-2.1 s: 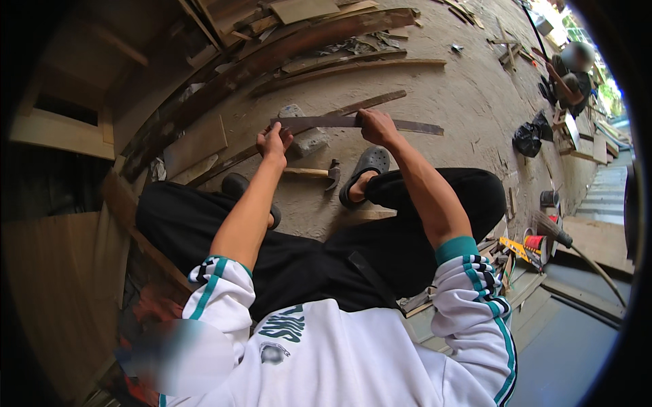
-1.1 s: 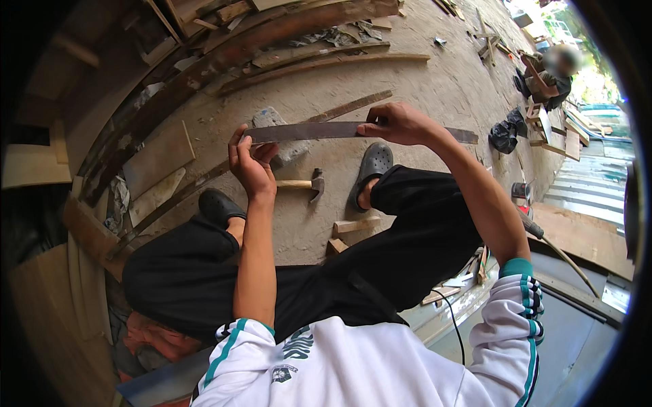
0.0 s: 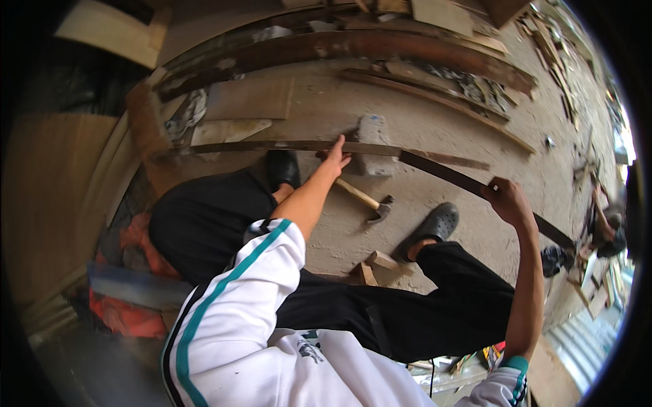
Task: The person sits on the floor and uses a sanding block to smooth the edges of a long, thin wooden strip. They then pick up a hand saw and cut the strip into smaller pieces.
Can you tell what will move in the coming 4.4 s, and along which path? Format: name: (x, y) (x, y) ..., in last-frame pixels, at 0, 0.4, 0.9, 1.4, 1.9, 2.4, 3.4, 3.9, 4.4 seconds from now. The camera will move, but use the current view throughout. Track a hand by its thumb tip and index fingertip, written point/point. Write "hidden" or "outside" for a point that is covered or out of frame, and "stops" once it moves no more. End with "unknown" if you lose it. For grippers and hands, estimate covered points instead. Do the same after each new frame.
short dark reddish-brown wooden strip: (485, 191) (466, 179) (455, 194) (445, 193) (415, 163) (434, 177) (433, 172) stops
long thin brown wooden strip: (311, 146) (280, 147) (286, 143) (278, 144) (285, 154) (285, 154) (323, 149) stops
left hand: (342, 136)/(331, 144) (314, 140)/(299, 147) (258, 134)/(258, 136) (252, 135)/(251, 140) (318, 100)/(335, 111) (366, 136)/(364, 151) (371, 164)/(352, 133) unknown
right hand: (484, 188)/(489, 192) (466, 176)/(472, 177) (447, 192)/(455, 191) (438, 203)/(449, 194) (425, 181)/(428, 163) (432, 174)/(438, 176) (436, 171)/(437, 171) (436, 169)/(438, 170) (442, 170)/(440, 169)

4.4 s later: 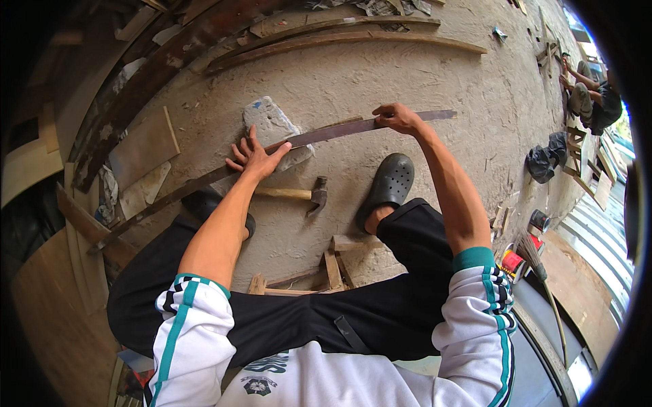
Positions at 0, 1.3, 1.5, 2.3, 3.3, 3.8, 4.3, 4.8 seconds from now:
short dark reddish-brown wooden strip: (369, 124) (377, 145) (379, 137) stops
hand saw with wooden handle: hidden hidden hidden hidden (472, 288) (472, 288) (468, 276) (485, 301)
right hand: (375, 119)/(374, 116) (364, 140)/(373, 136) (364, 119)/(360, 121) (361, 116)/(359, 118) (451, 222)/(447, 214) (428, 239)/(429, 239) (412, 250)/(422, 253) (449, 245)/(444, 247)

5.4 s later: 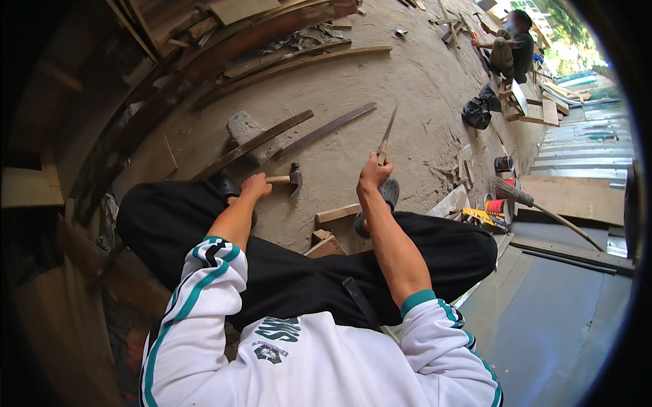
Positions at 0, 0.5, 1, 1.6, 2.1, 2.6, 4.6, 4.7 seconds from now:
claw hammer with wooden handle: (277, 180) (278, 181) (281, 189) (286, 196) stops
hand saw with wooden handle: (384, 146) (332, 81) (345, 80) (346, 62) (347, 60) (320, 89) (325, 90) (325, 89)
small rectangular wooden block: (337, 214) (337, 214) (337, 214) (337, 214) (324, 195) (303, 139) (254, 136) (254, 136)
left hand: (270, 186)/(266, 178) (272, 192)/(272, 180) (281, 201)/(277, 192) (289, 206)/(286, 194) (334, 197)/(320, 190) (307, 141)/(303, 143) (255, 148)/(235, 134) (257, 144)/(234, 129)
right hand: (374, 154)/(383, 160) (372, 107)/(377, 112) (367, 124)/(373, 128) (365, 117)/(369, 121) (356, 129)/(362, 134) (312, 162)/(331, 152) (317, 142)/(328, 141) (316, 141)/(327, 140)

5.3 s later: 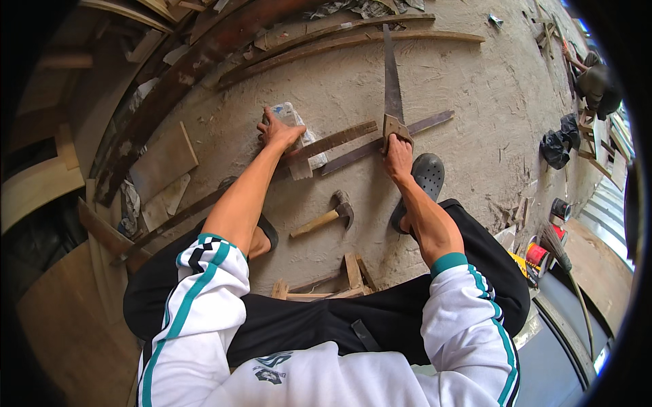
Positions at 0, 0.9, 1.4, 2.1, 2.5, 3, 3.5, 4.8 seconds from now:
long thin brown wooden strip: (226, 190) (247, 194) (245, 191) (268, 181) (265, 183) (265, 181) (267, 181) (272, 177)
hand saw with wooden handle: (393, 107) (419, 117) (428, 160) (375, 170) (369, 179) (416, 180) (368, 196) (370, 196)
small rectangular wooden block: (292, 153) (307, 156) (293, 147) stops
left hand: (306, 131)/(264, 107) (332, 152)/(310, 123) (316, 159)/(323, 139) (330, 164)/(324, 146) (344, 151)/(330, 147) (345, 149)/(333, 145) (348, 149)/(335, 149) (340, 145)/(329, 147)
right hand: (384, 150)/(391, 143) (403, 161)/(415, 157) (399, 186)/(413, 186) (378, 206)/(386, 211) (370, 218)/(374, 219) (436, 242)/(416, 220) (375, 234)/(377, 238) (377, 235)/(383, 240)

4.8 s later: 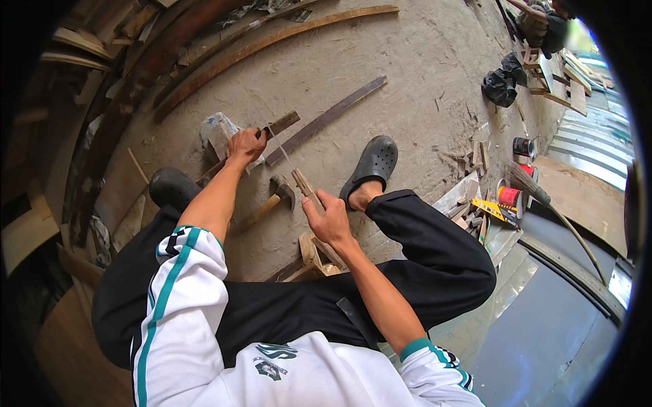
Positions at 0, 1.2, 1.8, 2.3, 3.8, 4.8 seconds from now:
right hand: (306, 201)/(317, 206) (314, 192)/(321, 218) (312, 201)/(319, 222) (306, 186)/(313, 210) (308, 182)/(315, 208) (307, 180)/(317, 207)

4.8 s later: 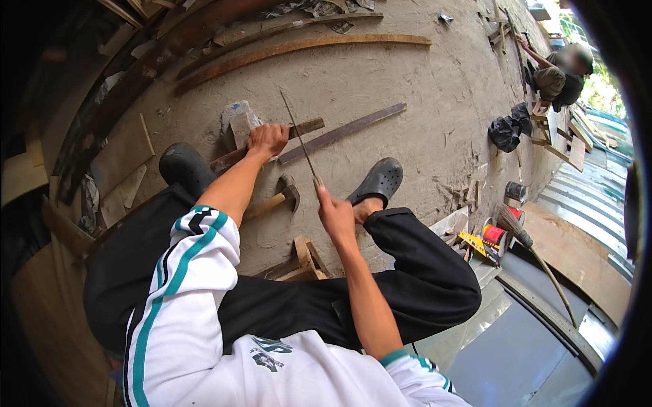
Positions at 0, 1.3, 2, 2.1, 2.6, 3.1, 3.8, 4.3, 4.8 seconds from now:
hand saw with wooden handle: (311, 166) (298, 142) (309, 179) (302, 149) (297, 145) (306, 167) (309, 167) (299, 143) (296, 145)
right hand: (320, 186)/(323, 213) (309, 162)/(314, 190) (320, 204)/(322, 228) (312, 167)/(312, 192) (308, 166)/(315, 193) (315, 187)/(319, 212) (317, 184)/(321, 212) (312, 168)/(317, 194) (308, 162)/(314, 192)

